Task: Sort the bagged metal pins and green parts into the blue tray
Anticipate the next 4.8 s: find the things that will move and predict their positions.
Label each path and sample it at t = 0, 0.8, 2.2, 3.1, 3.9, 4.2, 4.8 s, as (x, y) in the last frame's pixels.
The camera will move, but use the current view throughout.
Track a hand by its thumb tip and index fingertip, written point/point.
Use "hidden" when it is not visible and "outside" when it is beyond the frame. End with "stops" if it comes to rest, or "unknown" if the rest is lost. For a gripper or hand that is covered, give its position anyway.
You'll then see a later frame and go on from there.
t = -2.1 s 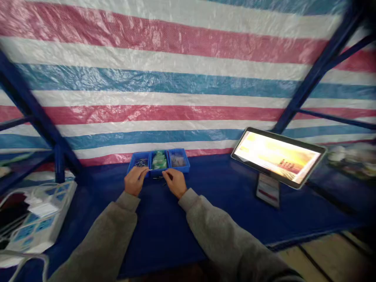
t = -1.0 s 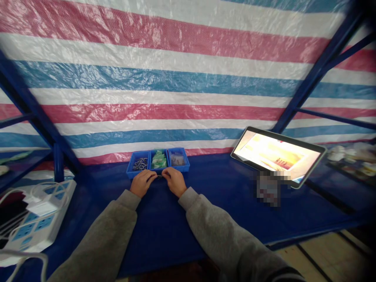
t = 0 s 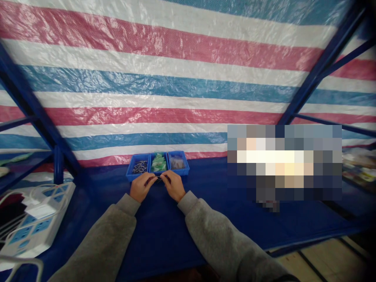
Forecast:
left hand: (156, 179)/(156, 178) (152, 180)/(154, 180) (155, 178)/(156, 172) (152, 176)/(153, 174) (154, 178)/(157, 169) (156, 178)/(156, 170) (156, 179)/(156, 179)

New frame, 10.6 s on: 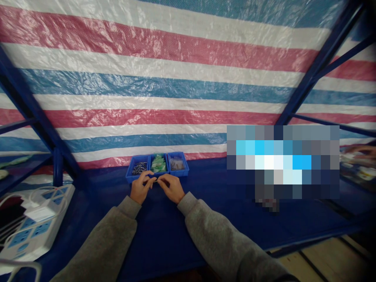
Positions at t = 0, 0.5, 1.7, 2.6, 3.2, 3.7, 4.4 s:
metal pin in clear bag: (157, 179) (149, 170) hidden hidden hidden hidden hidden
left hand: (155, 179)/(154, 175) (145, 174)/(147, 171) (156, 184)/(158, 186) (154, 178)/(155, 176) stops
right hand: (159, 181)/(158, 182) (164, 176)/(161, 176) (166, 177)/(163, 178) (162, 178)/(160, 180) (163, 176)/(161, 177) (161, 178)/(160, 180) (166, 174)/(163, 176)

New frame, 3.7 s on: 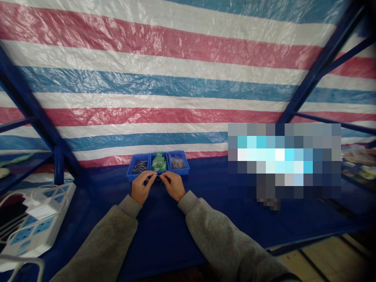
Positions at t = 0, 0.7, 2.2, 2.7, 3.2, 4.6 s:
left hand: (155, 177)/(156, 175) (156, 178)/(157, 175) (150, 176)/(152, 170) (157, 180)/(158, 178) (156, 181)/(155, 182) (157, 179)/(158, 179)

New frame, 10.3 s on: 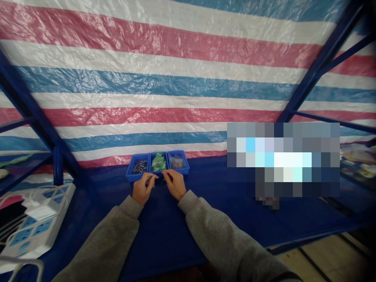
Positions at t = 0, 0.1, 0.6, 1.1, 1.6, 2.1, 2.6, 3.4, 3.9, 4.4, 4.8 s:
metal pin in clear bag: hidden hidden hidden hidden hidden hidden (163, 182) (160, 176) stops
left hand: (155, 178)/(156, 177) (155, 179)/(157, 177) (155, 178)/(156, 172) (155, 178)/(155, 174) (157, 176)/(156, 174) (143, 170)/(146, 165) (165, 186)/(161, 184) (155, 179)/(155, 181) (153, 178)/(155, 179) (155, 178)/(155, 178) (156, 177)/(155, 176)
right hand: (165, 173)/(160, 174) (165, 173)/(161, 174) (165, 173)/(161, 173) (159, 179)/(158, 179) (161, 176)/(160, 178) (168, 173)/(165, 175) (170, 176)/(169, 178) (169, 177)/(165, 176) (162, 176)/(161, 177) (161, 176)/(160, 177) (161, 176)/(161, 183)

